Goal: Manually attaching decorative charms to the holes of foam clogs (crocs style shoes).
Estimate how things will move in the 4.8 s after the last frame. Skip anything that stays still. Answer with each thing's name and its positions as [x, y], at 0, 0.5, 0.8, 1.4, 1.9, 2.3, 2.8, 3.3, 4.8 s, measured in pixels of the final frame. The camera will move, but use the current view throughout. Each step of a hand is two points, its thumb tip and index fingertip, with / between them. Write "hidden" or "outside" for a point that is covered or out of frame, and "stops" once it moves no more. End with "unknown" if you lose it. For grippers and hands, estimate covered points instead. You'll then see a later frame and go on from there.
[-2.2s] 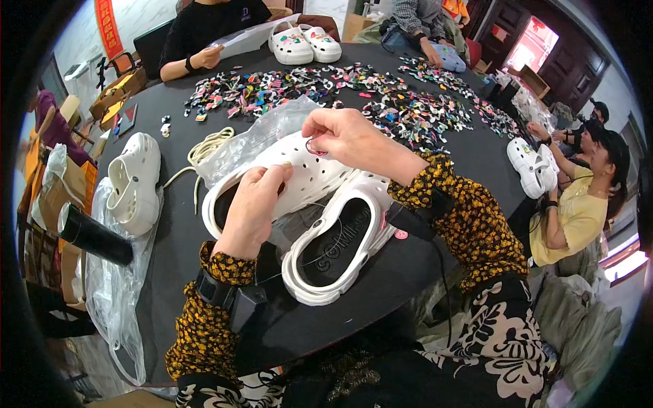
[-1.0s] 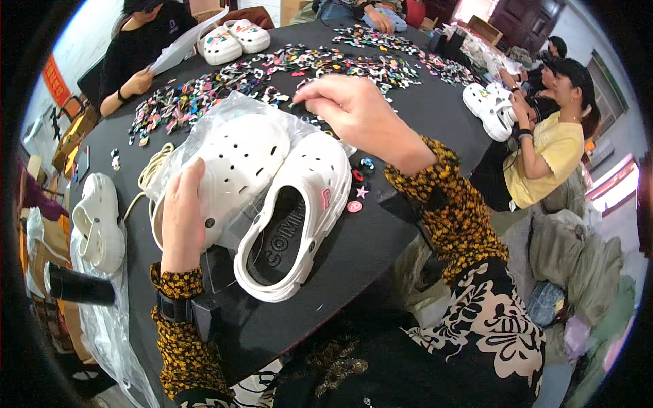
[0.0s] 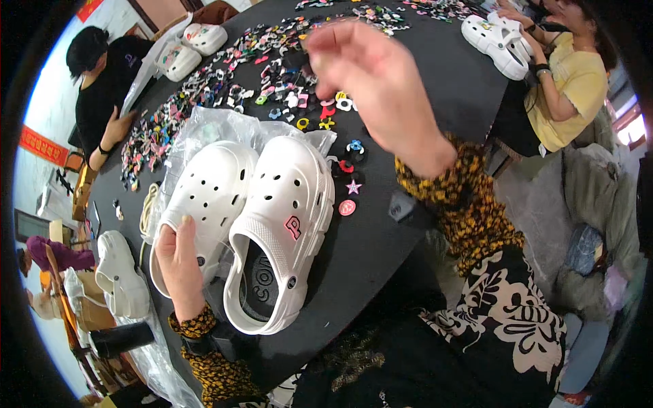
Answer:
white clog with round pink charms: [204, 209] [204, 215] [198, 222] [196, 230] [195, 235] [200, 227] [202, 230] [200, 228] [200, 217]
pink cartoon charm with black back: [296, 59] [220, 127] [200, 170] [202, 183] [203, 185] [200, 186] [205, 188] [210, 188] [190, 183]
left hand: [184, 220]/[191, 210] [184, 226]/[201, 230] [191, 227]/[208, 231] [203, 221]/[217, 235] [201, 221]/[218, 230] [193, 219]/[206, 233] [195, 225]/[208, 232] [205, 223]/[215, 238] [197, 249]/[195, 216]
right hand: [314, 61]/[308, 48] [227, 117]/[221, 116] [208, 161]/[195, 157] [208, 177]/[204, 172] [213, 178]/[203, 179] [214, 179]/[204, 181] [233, 177]/[214, 188] [252, 183]/[217, 187] [355, 212]/[351, 201]

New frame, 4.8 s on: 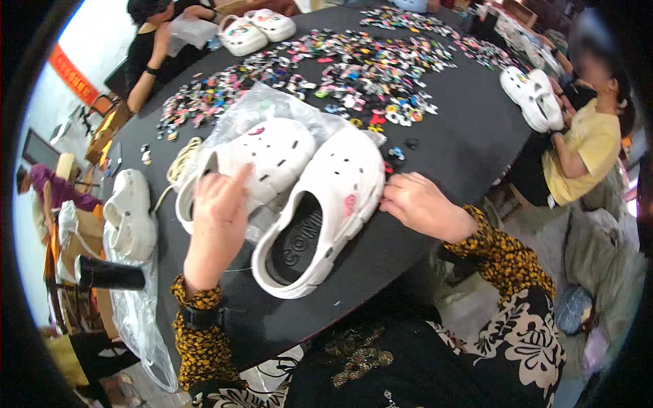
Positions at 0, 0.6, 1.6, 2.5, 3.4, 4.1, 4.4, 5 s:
white clog with round pink charms: [253, 165] [257, 166] [270, 143] [261, 138] [252, 156] [245, 155] stops
white clog with pink letter P charm: [321, 209] [321, 209] [321, 209] [321, 209] [321, 209] [329, 207] [341, 209] [337, 212]
pink cartoon charm with black back: [256, 132] [261, 129] [247, 93] [236, 88] [250, 112] stops
round pink smiley charm: hidden [372, 128] [249, 118] [246, 118] [246, 139] stops
pink star charm: hidden [390, 184] [390, 184] [390, 184] [390, 184] [394, 170] [396, 162] [355, 177]
left hand: [238, 194]/[250, 162] [226, 185]/[212, 180] [235, 133]/[242, 130] [231, 137]/[238, 126] [215, 147]/[209, 138] [285, 210]/[291, 186] [302, 226]/[312, 199] [305, 237]/[314, 207]
right hand: [385, 206]/[384, 196] [378, 133]/[373, 124] [249, 116]/[248, 113] [275, 124]/[234, 127] [415, 152]/[408, 147] [399, 182]/[400, 176] [401, 159]/[398, 150] [370, 170]/[361, 165]

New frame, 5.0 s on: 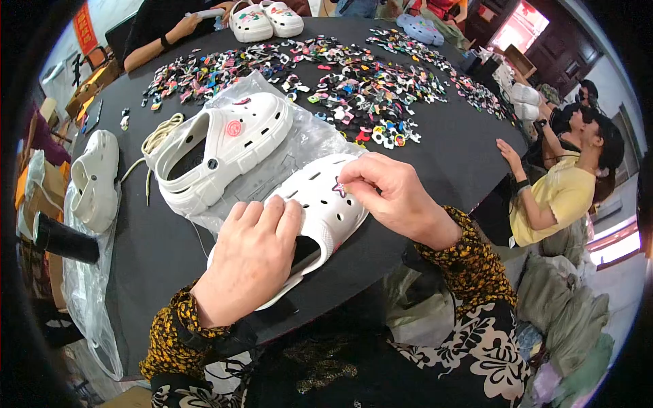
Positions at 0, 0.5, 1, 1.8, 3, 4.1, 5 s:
white clog with round pink charms: [225, 148] [225, 148] [225, 148] [225, 148] [174, 129] [485, 115] [466, 113]
white clog with pink letter P charm: [311, 219] [311, 219] [307, 220] [273, 196] [228, 206] [446, 162] [458, 148]
pink cartoon charm with black back: [242, 101] [242, 101] [242, 101] [242, 101] [181, 90] [500, 121] hidden
round pink smiley charm: [234, 129] [234, 129] [234, 129] [234, 129] [176, 150] [473, 141] [480, 110]
pink star charm: [340, 189] [337, 185] [322, 186] hidden hidden [497, 170] hidden
crumpled clear plastic bag: [286, 148] [286, 148] [286, 148] [286, 148] [266, 100] [493, 104] [442, 123]
left hand: [276, 239]/[292, 211] [278, 237]/[290, 207] [278, 230]/[280, 211] [225, 184]/[200, 139] [160, 200]/[153, 190] [454, 146]/[473, 140] [456, 143]/[460, 128]
right hand: [352, 184]/[344, 178] [353, 183]/[344, 178] [357, 194]/[332, 187] [409, 221]/[401, 210] [308, 135]/[295, 139] [485, 174]/[480, 162] [460, 181]/[467, 169]

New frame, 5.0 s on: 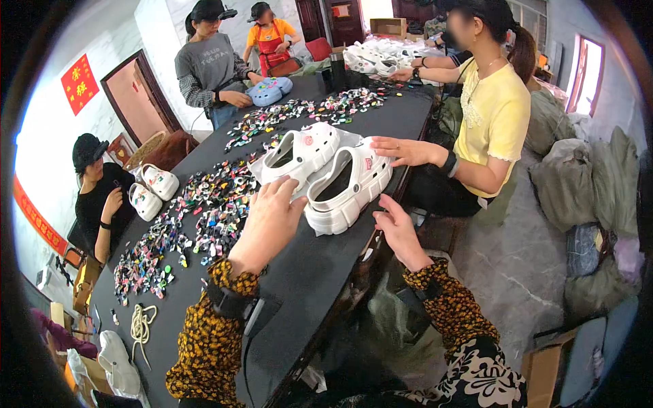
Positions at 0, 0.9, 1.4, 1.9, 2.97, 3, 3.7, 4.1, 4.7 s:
white clog with round pink charms: [299, 158] [360, 117] stops
white clog with pink letter P charm: [349, 189] [357, 170] stops
left hand: [300, 199]/[294, 181] [126, 386]/[126, 388] [111, 400]/[105, 383] [107, 394]/[97, 352] [216, 396]/[189, 335] outside/[212, 342] [257, 386]/[238, 319] [261, 384]/[237, 315] [239, 356]/[225, 300]
right hand: [377, 215]/[381, 196] [311, 254]/[302, 246] [317, 257]/[311, 252] [309, 251]/[302, 246] [270, 294]/[225, 250] [260, 309]/[216, 257] [212, 360]/[199, 286] [220, 373]/[213, 290] [317, 362]/[285, 336]

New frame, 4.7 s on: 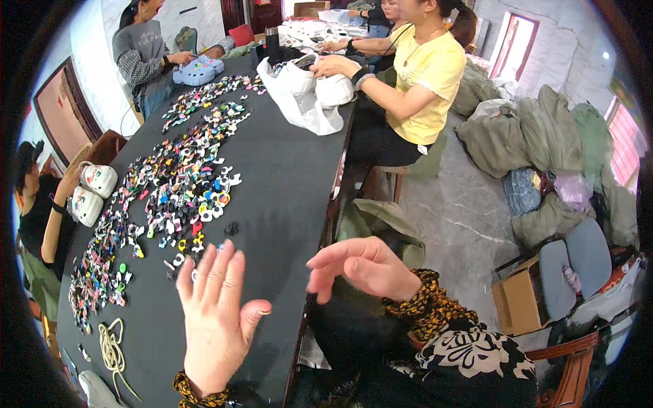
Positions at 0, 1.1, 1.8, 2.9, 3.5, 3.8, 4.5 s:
green woven sack: [383, 233] [388, 256] [396, 264] [366, 285] [370, 281] stops
clear plastic shoe bag: hidden hidden hidden hidden [403, 247] [424, 247] [470, 216]
light blue clog with pink charms: hidden hidden hidden hidden [394, 246] [430, 244] [477, 226]
left hand: [269, 304]/[231, 256] [275, 297]/[266, 287] [277, 305]/[271, 295] [275, 305]/[270, 291] [276, 299]/[276, 284] [278, 295]/[281, 279] [291, 318]/[291, 296]
right hand: [356, 265]/[308, 263] [351, 263]/[355, 263] [412, 266]/[412, 258] [390, 278]/[392, 279] [429, 245]/[422, 247] [466, 223]/[459, 226] [544, 155]/[530, 157]

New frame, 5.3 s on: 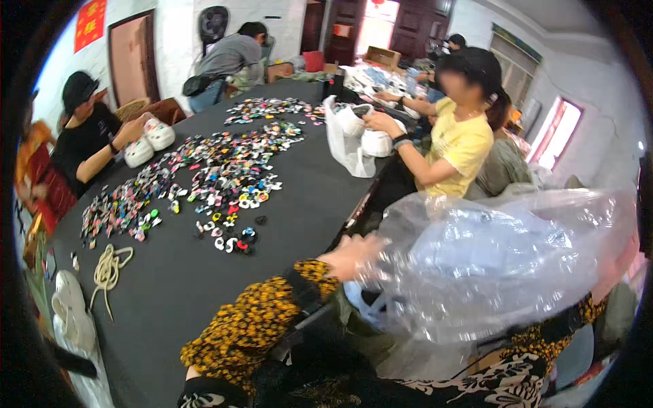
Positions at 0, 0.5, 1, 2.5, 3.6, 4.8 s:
clear plastic shoe bag: [495, 260] [457, 193] [332, 57] [190, 349] [181, 344] [223, 254]
light blue clog with pink charms: [485, 250] [456, 187] [403, 105] [199, 350] [196, 326] [122, 260]
light blue clog with colorful charms: [364, 303] [377, 346] [254, 185] [134, 254] [134, 254] hidden
small bunch of loose charms: [235, 241] [235, 241] [235, 241] [251, 210] [258, 213] hidden
left hand: [386, 282]/[384, 242] [415, 280]/[418, 267] [210, 131]/[206, 112] [145, 373]/[129, 340] [153, 357]/[148, 318] [108, 282]/[116, 275]

